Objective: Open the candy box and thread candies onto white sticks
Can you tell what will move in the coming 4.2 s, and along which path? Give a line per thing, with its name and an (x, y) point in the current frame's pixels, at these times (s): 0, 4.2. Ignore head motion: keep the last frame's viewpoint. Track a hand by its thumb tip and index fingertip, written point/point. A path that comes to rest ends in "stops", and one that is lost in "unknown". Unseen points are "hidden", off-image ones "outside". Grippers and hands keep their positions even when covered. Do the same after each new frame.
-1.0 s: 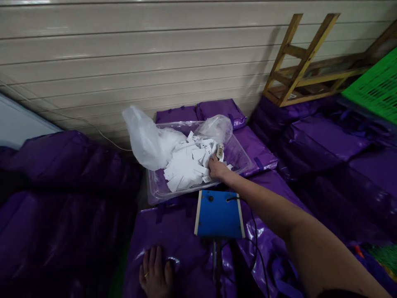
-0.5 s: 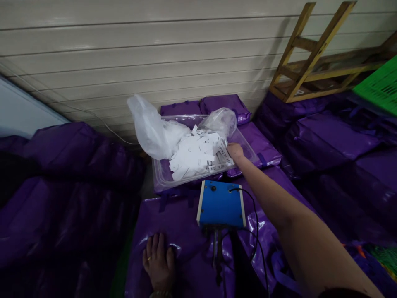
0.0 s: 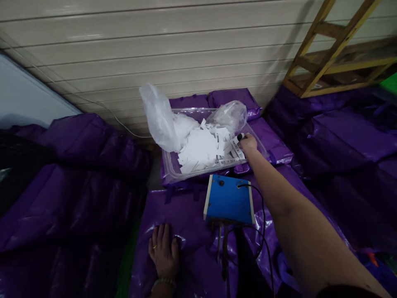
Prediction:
yellow utility knife: (241, 137) (250, 138)
right hand: (241, 140)/(242, 139) (248, 134)/(244, 140)

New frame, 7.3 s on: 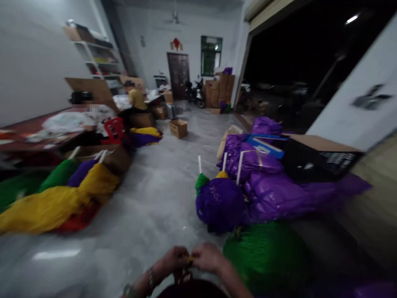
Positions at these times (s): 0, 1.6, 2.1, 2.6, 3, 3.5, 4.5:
yellow utility knife: (189, 260) (153, 138) (166, 122) (174, 116) (180, 110) (191, 105) (192, 97)
left hand: (188, 252)/(183, 258) (152, 139)/(153, 144) (166, 121)/(167, 126) (172, 112)/(174, 116) (179, 106)/(180, 110) (189, 101)/(190, 105) (190, 94)/(191, 96)
right hand: (192, 262)/(193, 264) (151, 138)/(152, 138) (166, 122)/(166, 124) (174, 116)/(174, 118) (180, 110)/(181, 113) (191, 105)/(192, 108) (192, 97)/(193, 100)

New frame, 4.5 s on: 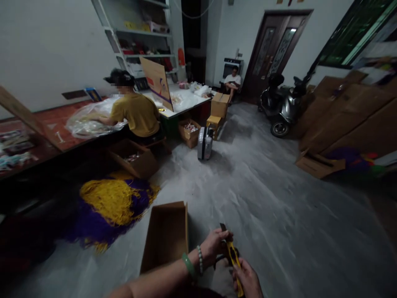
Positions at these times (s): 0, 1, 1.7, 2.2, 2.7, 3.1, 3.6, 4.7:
yellow utility knife: (234, 261) hidden hidden hidden hidden (233, 92) (223, 93) (225, 93)
left hand: (231, 232)/(231, 237) (235, 133)/(232, 137) (236, 111)/(235, 114) (225, 104)/(224, 106) (223, 97)/(223, 98) (223, 96)/(223, 97) (223, 95)/(222, 96) (220, 92)/(221, 93)

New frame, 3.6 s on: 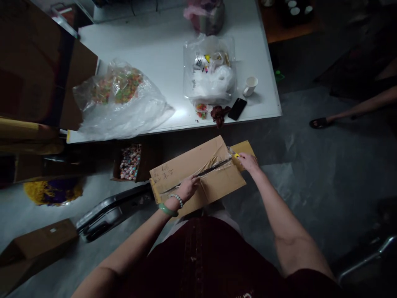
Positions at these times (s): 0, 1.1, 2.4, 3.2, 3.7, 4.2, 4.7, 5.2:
yellow utility knife: (238, 156) (242, 163) (250, 155) (259, 162) (267, 182) (241, 184) (215, 185) (179, 190)
left hand: (197, 185)/(201, 181) (223, 150)/(227, 152) unknown
right hand: (239, 157)/(237, 158) (243, 162)/(240, 164) (235, 158)/(232, 160) (242, 162)/(242, 164) (249, 181)/(249, 184) unknown

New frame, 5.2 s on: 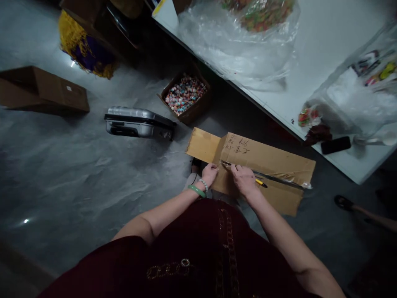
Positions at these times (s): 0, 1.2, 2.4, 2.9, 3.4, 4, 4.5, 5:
yellow utility knife: (249, 176) (304, 205) (207, 140) (208, 132) (207, 138) (209, 145) (215, 137) (220, 132)
taped cardboard box: (264, 175) (264, 175) (233, 169) (233, 167) (233, 165) stops
right hand: (236, 172)/(233, 168) (289, 194)/(284, 189) (211, 156)/(214, 159) (211, 150)/(213, 154) (211, 153)/(213, 156) (214, 162)/(217, 164) (217, 156)/(219, 161) unknown

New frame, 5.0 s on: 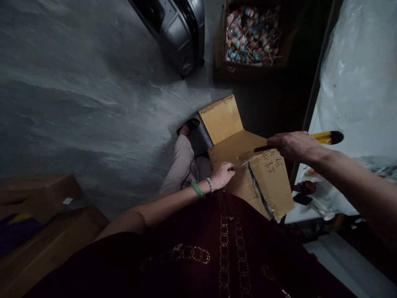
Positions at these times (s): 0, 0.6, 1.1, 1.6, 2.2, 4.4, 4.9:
yellow utility knife: (281, 143) (299, 146) (317, 157) (279, 135) (274, 134) (265, 158) (235, 178)
taped cardboard box: (252, 175) (253, 175) (252, 176) (253, 178) (254, 175) (252, 184) (252, 184)
left hand: (233, 173)/(236, 170) (237, 178)/(240, 170) (240, 170)/(244, 165) (239, 176)/(245, 166) (241, 174)/(246, 171) (238, 149)/(240, 151) unknown

